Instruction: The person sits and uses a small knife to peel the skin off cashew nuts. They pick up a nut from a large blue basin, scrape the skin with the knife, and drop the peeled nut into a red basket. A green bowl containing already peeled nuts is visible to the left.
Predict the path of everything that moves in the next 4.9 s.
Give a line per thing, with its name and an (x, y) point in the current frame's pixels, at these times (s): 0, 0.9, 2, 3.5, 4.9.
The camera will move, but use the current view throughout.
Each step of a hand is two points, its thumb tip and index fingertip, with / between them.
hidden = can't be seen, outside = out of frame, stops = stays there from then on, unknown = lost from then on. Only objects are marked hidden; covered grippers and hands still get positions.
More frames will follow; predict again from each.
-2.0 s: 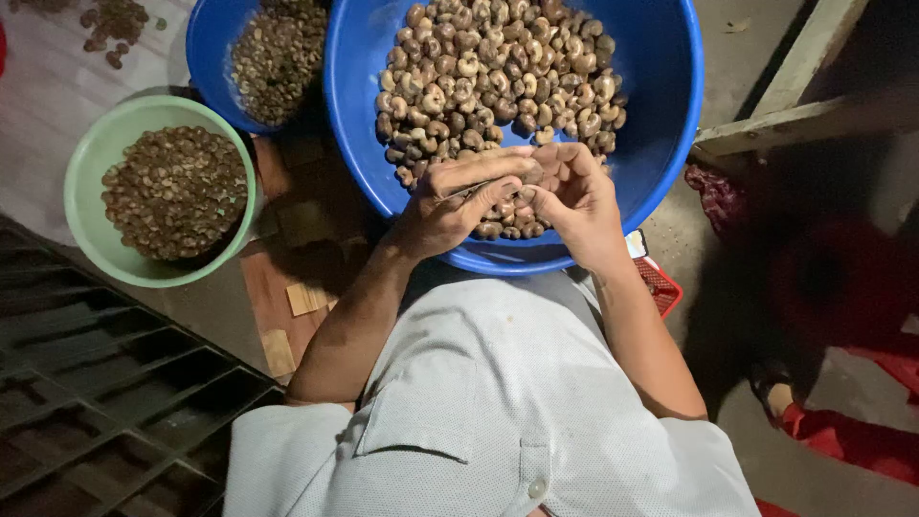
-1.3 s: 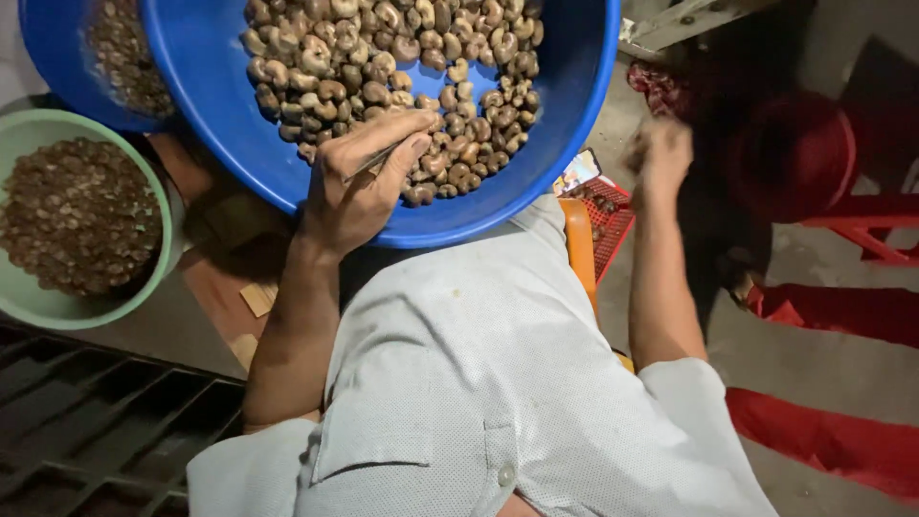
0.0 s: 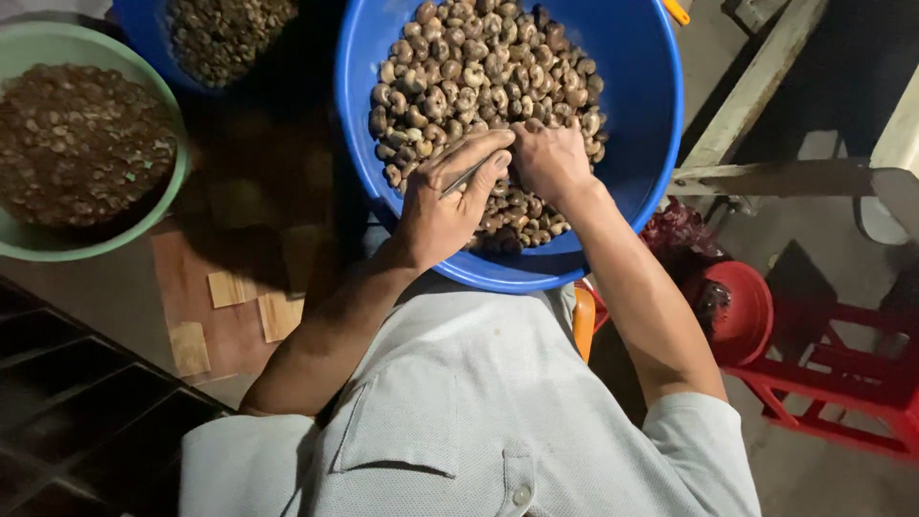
small knife: (462, 178) (494, 201) (482, 200) (492, 204) (502, 200)
left hand: (503, 151)/(515, 134) (541, 194)/(557, 179) (541, 194)/(556, 179) (549, 207)/(562, 193) (543, 197)/(552, 187)
right hand: (515, 153)/(517, 135) (549, 192)/(544, 178) (539, 203)/(547, 185) (546, 199)/(550, 169) (644, 258)/(651, 266)

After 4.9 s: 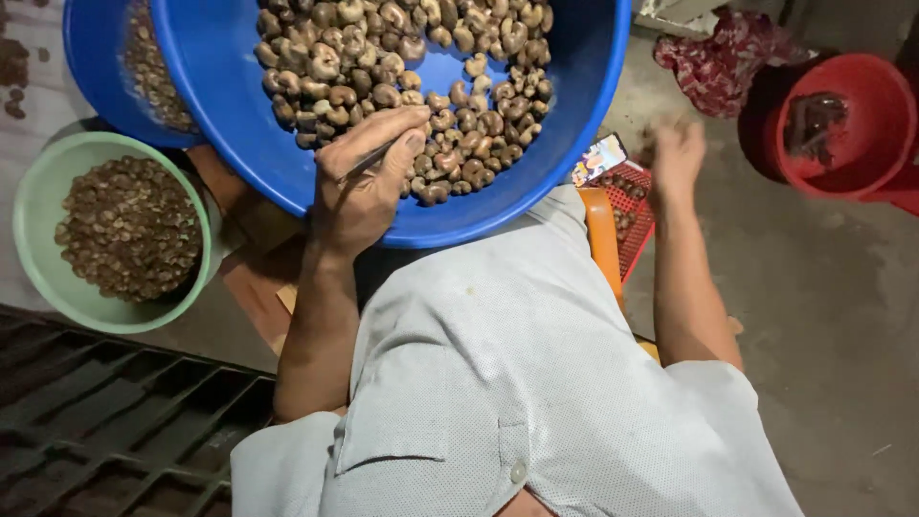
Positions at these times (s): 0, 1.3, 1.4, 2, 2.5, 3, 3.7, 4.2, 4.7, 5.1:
small knife: (370, 159) (328, 152) (327, 151) (333, 172) (329, 172) (323, 165) (330, 175) (337, 170) stops
left hand: (415, 135)/(426, 116) (357, 114)/(365, 92) (357, 113)/(362, 91) (391, 143)/(403, 122) (386, 139)/(404, 115) (369, 130)/(387, 104) (391, 145)/(403, 120) stops
right hand: (655, 121)/(668, 126) (433, 109)/(435, 88) (443, 115)/(436, 88) (439, 127)/(439, 102) (432, 135)/(429, 109) (432, 136)/(414, 112) (442, 121)/(417, 124) (432, 133)/(434, 107) (427, 137)/(423, 107) (424, 137)/(420, 109)

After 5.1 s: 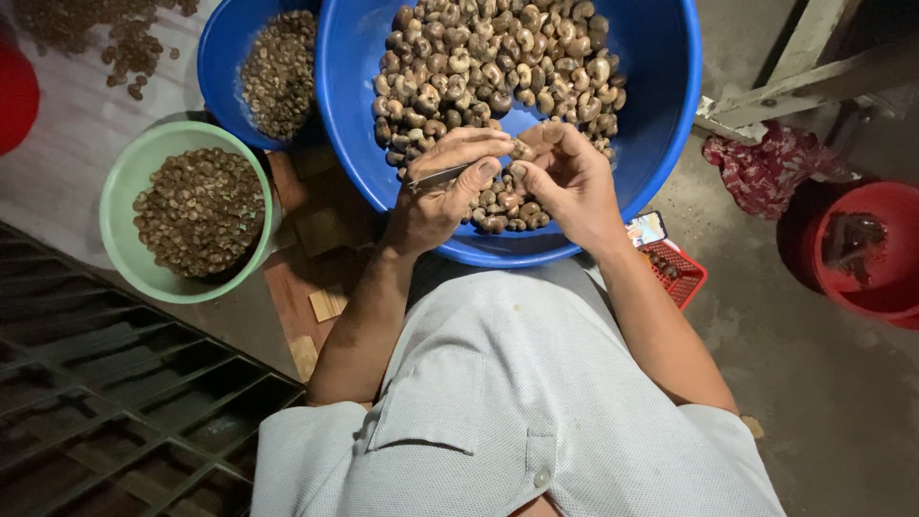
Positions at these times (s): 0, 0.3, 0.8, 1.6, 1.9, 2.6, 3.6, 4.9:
right hand: (514, 167)/(516, 144) (517, 164)/(524, 137) (521, 171)/(521, 136) (514, 176)/(525, 145) (518, 171)/(529, 153) (662, 265)/(665, 274) (571, 110)/(558, 94) (520, 156)/(505, 135)

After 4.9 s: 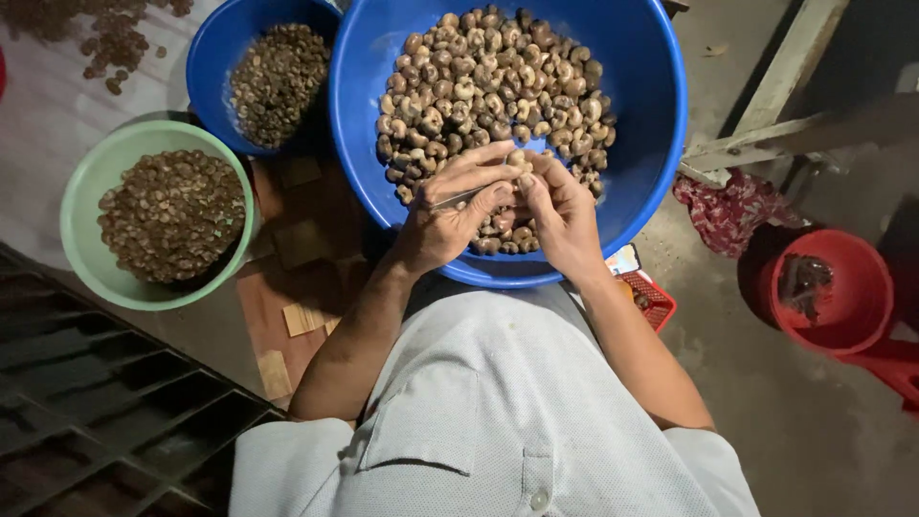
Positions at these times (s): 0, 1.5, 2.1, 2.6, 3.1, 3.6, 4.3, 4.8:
small knife: (457, 198) (450, 193) (446, 202) (445, 195) (452, 206) (485, 207) (481, 196) (483, 196)
cashew nut: (518, 162) (517, 175) (524, 174) (514, 181) (526, 182) (554, 182) (547, 187) hidden
left hand: (510, 186)/(522, 168) (508, 182)/(521, 167) (502, 194)/(520, 181) (499, 186)/(517, 173) (509, 188)/(519, 173) (534, 196)/(539, 179) (527, 188)/(526, 173) (525, 186)/(522, 174)
right hand: (527, 179)/(512, 159) (519, 175)/(514, 179) (533, 170)/(526, 180) (519, 184)/(513, 182) (521, 187)/(522, 169) (558, 183)/(549, 163) (542, 192)/(537, 170) (711, 231)/(713, 240)

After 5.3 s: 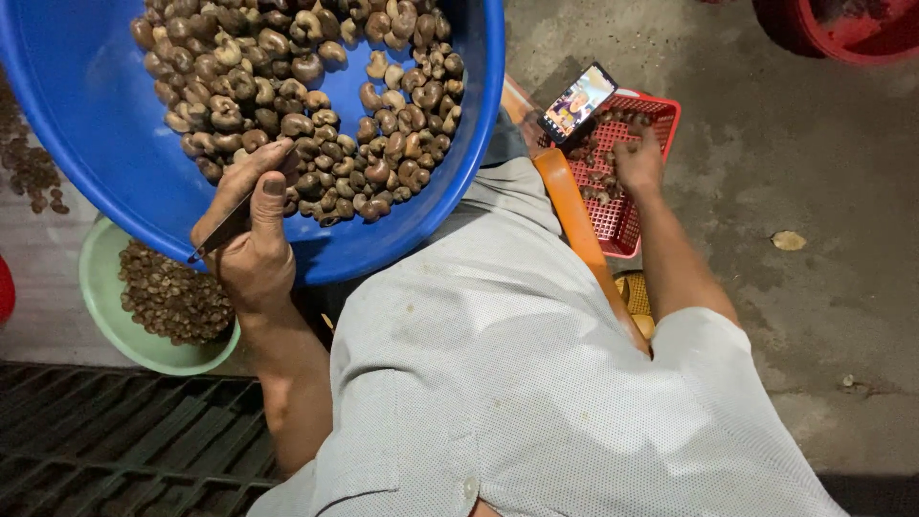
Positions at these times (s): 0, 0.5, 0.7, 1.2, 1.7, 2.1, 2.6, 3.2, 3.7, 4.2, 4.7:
small knife: (233, 223) (238, 194) (236, 189) (232, 186) (228, 188) (224, 189) (223, 194) (237, 215) (214, 174) (191, 203) (205, 254)
left hand: (267, 170)/(277, 147) (283, 143)/(288, 129) (275, 140)/(282, 128) (270, 138)/(278, 128) (269, 142)/(274, 132) (267, 141)/(275, 134) (264, 141)/(270, 132) (276, 178)/(276, 153) (209, 134)/(193, 105) (214, 155)/(206, 127) (227, 202)/(240, 166)
right hand: (612, 146)/(627, 132) (593, 105)/(621, 82) (576, 100)/(618, 57) (606, 80)/(616, 47) (600, 89)/(614, 52) (611, 83)/(618, 50) (622, 73)/(623, 43) outside (369, 34)/(368, 31) unknown

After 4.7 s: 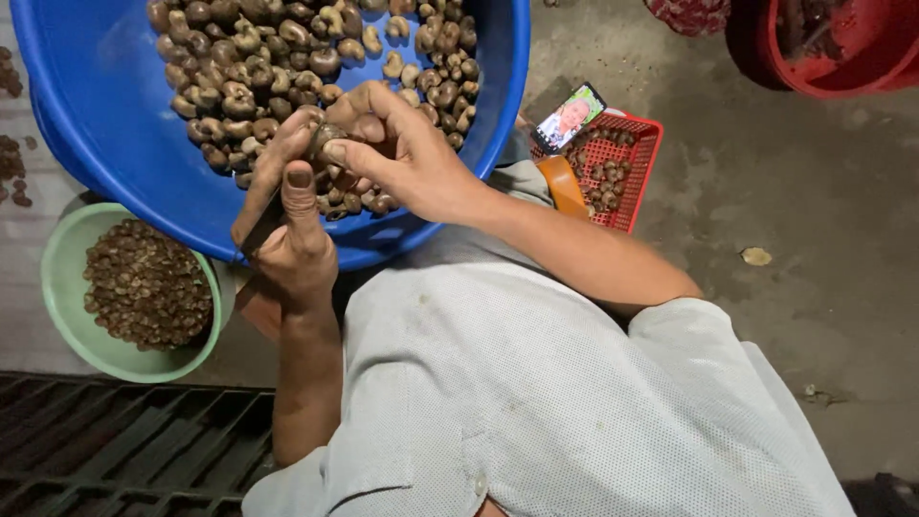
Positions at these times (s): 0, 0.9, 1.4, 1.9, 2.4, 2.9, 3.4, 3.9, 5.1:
small knife: (269, 220) (258, 222) (256, 234) (265, 231) (256, 232) (264, 237) (259, 226) (249, 224) (259, 223)
right hand: (334, 144)/(337, 131) (337, 143)/(347, 134) (341, 139)/(339, 119) (335, 147)/(349, 128) (331, 151)/(344, 133) (349, 141)/(332, 105) (353, 135)/(333, 97) (350, 140)/(331, 101) (351, 125)/(333, 101)

